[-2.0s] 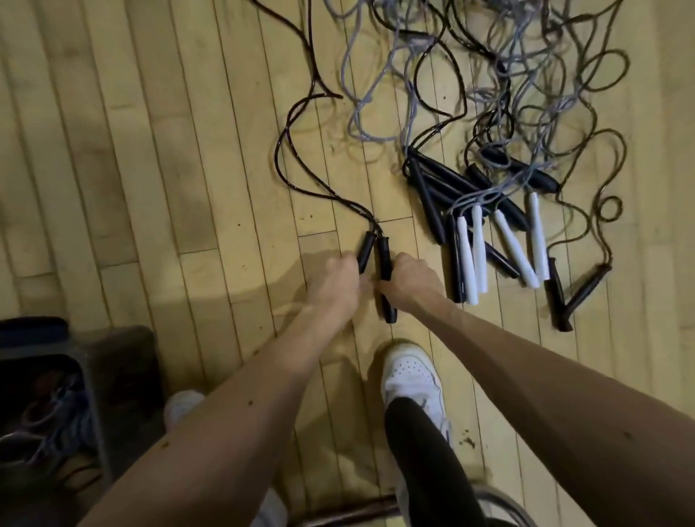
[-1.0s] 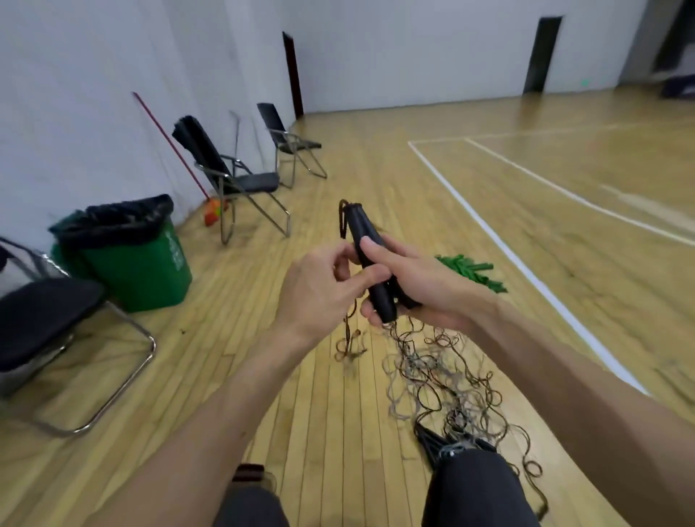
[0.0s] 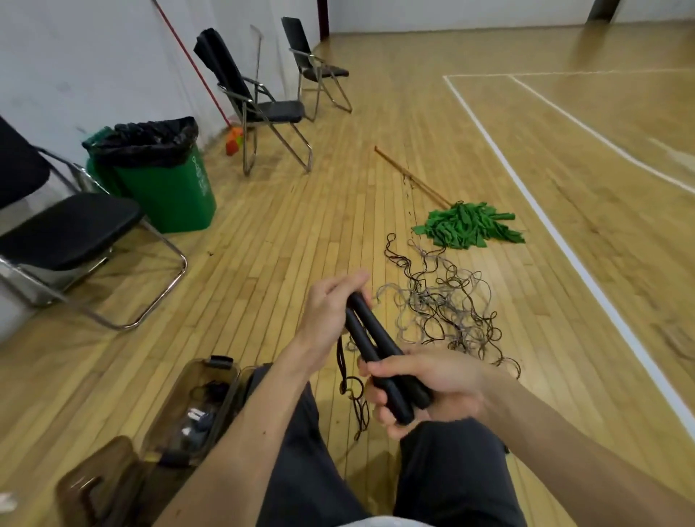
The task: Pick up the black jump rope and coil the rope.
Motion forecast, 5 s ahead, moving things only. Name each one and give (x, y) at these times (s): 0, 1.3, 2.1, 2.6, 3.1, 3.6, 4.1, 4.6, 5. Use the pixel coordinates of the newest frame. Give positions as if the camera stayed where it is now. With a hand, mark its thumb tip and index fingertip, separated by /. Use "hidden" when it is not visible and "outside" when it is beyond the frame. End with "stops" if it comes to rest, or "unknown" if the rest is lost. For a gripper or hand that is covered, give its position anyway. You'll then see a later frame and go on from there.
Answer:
black jump rope: (383, 355) (375, 312) (393, 353) (393, 363) (379, 325) (374, 309) (402, 267) (426, 271) (424, 284)
left hand: (369, 269)/(369, 305) (376, 325)/(366, 303) (367, 371)/(361, 355) (388, 379)/(368, 331) (401, 295)/(383, 293) (383, 285)/(385, 255) (372, 270)/(378, 290) (379, 300)/(381, 288) (396, 270)/(387, 268)
right hand: (358, 373)/(364, 378) (357, 337)/(371, 337) (401, 379)/(409, 370) (402, 388)/(410, 384) (373, 347)/(383, 345) (371, 325)/(369, 286) (388, 290)/(382, 275) (410, 299)/(418, 283) (411, 316)/(411, 298)

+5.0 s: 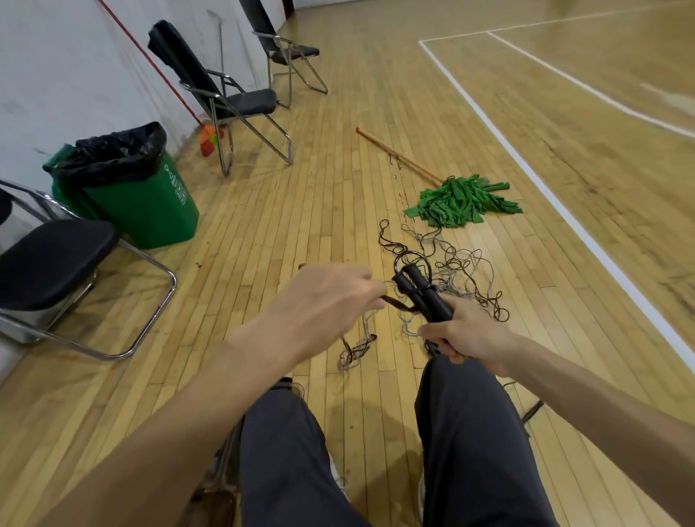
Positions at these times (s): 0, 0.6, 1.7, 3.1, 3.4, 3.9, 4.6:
black jump rope: (428, 302) (399, 351) (441, 278) (418, 353) (412, 380) (412, 411) (386, 324)
left hand: (395, 299)/(384, 291) (419, 282)/(398, 263) (410, 286)/(409, 305) (409, 358)/(403, 348) (417, 381)/(399, 348) (417, 409)/(386, 370) (384, 304)/(377, 311)
right hand: (417, 335)/(415, 314) (396, 380)/(398, 368) (423, 313)/(419, 294) (416, 387)/(427, 382) (424, 414)/(434, 403) (432, 439)/(452, 427) (376, 361)/(406, 364)

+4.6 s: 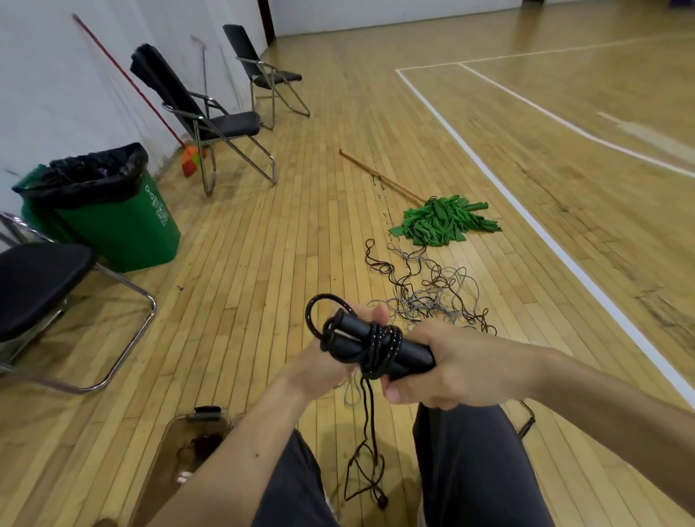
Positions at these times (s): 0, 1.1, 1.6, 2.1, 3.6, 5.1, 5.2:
black jump rope: (391, 352) (402, 303) (413, 328) (420, 398) (423, 353) (409, 408) (408, 415)
left hand: (387, 330)/(379, 337) (378, 349)/(372, 367) (375, 331)/(373, 328) (416, 356)/(398, 340) (411, 363)/(415, 392) (414, 368)/(392, 345) (416, 372)/(395, 348)
right hand: (385, 393)/(415, 394) (400, 337)/(407, 333) (409, 360)/(414, 356) (424, 431)/(438, 432) (416, 386)/(419, 387) (419, 441)/(431, 439) (420, 446)/(429, 444)

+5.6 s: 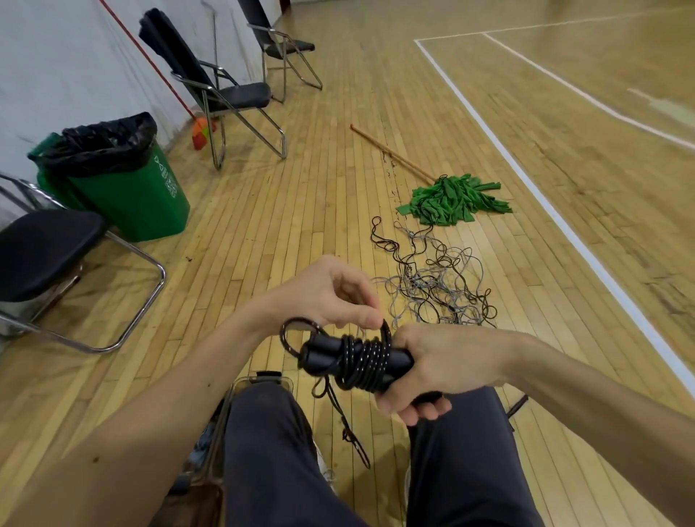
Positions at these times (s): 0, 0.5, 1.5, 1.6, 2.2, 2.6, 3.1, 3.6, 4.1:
black jump rope: (375, 365) (371, 305) (403, 265) (403, 270) (410, 266) (402, 302) (367, 367) (366, 373) (374, 302)
left hand: (386, 322)/(381, 316) (350, 305)/(358, 310) (378, 299)/(377, 325) (381, 313)/(378, 327) (365, 316)/(358, 312) (377, 290)/(370, 269) (382, 279)/(368, 277) (380, 299)/(369, 316) (378, 327)/(374, 339)
right hand: (377, 405)/(390, 410) (365, 358)/(351, 354) (383, 303)/(379, 303) (385, 307)/(388, 305) (411, 290)/(419, 285) (404, 320)/(416, 320) (386, 388)/(394, 397) (395, 405)/(396, 416) (384, 339)/(389, 350)

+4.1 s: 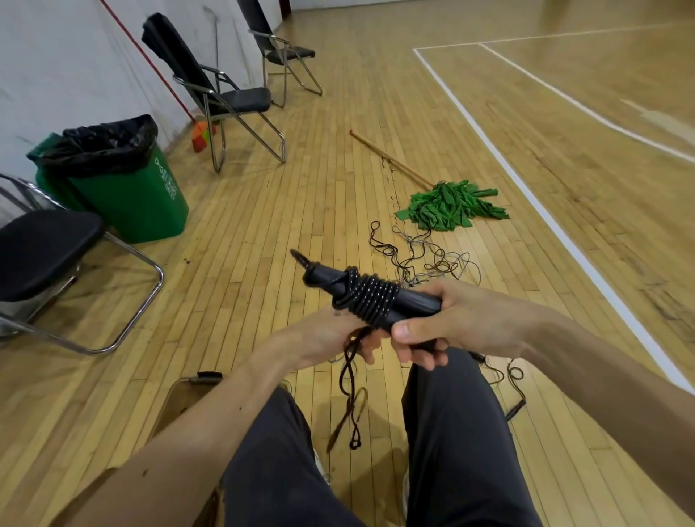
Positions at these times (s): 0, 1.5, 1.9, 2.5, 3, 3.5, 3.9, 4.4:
black jump rope: (377, 301) (391, 319) (372, 369) (347, 345) (369, 295) (381, 288) (391, 293) (387, 338)
left hand: (380, 327)/(376, 339) (372, 315)/(337, 301) (387, 331)/(331, 282) (383, 303)/(343, 310) (369, 308)/(363, 347) (374, 322)/(382, 360) (362, 341)/(358, 358) (375, 309)/(354, 300)
right hand: (389, 336)/(394, 347) (385, 334)/(402, 340) (385, 392)/(398, 389) (364, 374)/(388, 385) (379, 322)/(384, 333) (385, 307)/(390, 311) (395, 309)/(404, 313) (388, 356)/(409, 365)

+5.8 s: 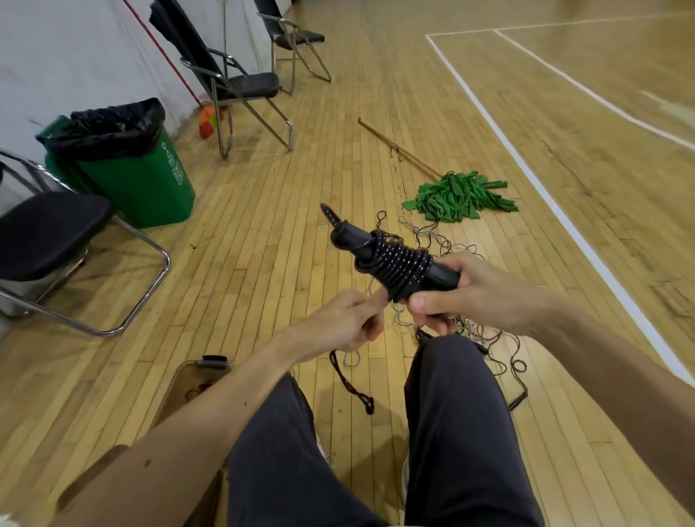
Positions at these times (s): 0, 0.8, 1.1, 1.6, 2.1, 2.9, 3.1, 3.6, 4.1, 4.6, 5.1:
black jump rope: (400, 267) (416, 288) (415, 300) (396, 343) (392, 382) (392, 319) (396, 302) (414, 293) (418, 306) (408, 351) (385, 350)
left hand: (395, 295)/(377, 333) (385, 310)/(368, 314) (394, 300)/(374, 288) (398, 302)/(363, 272) (395, 332)/(374, 296) (370, 321)/(371, 333) (385, 310)/(387, 332) (397, 330)/(385, 352) (399, 318)/(382, 306) (406, 338)/(369, 299) (401, 317)/(377, 321)
right hand: (404, 304)/(413, 309) (416, 307)/(432, 313) (414, 317)/(431, 320) (405, 366)/(430, 367) (414, 404)/(430, 397) (406, 349)/(423, 358) (405, 329)/(423, 335) (419, 313)/(439, 322) (421, 323)/(444, 334) (423, 372)/(449, 377) (411, 379)/(418, 388)

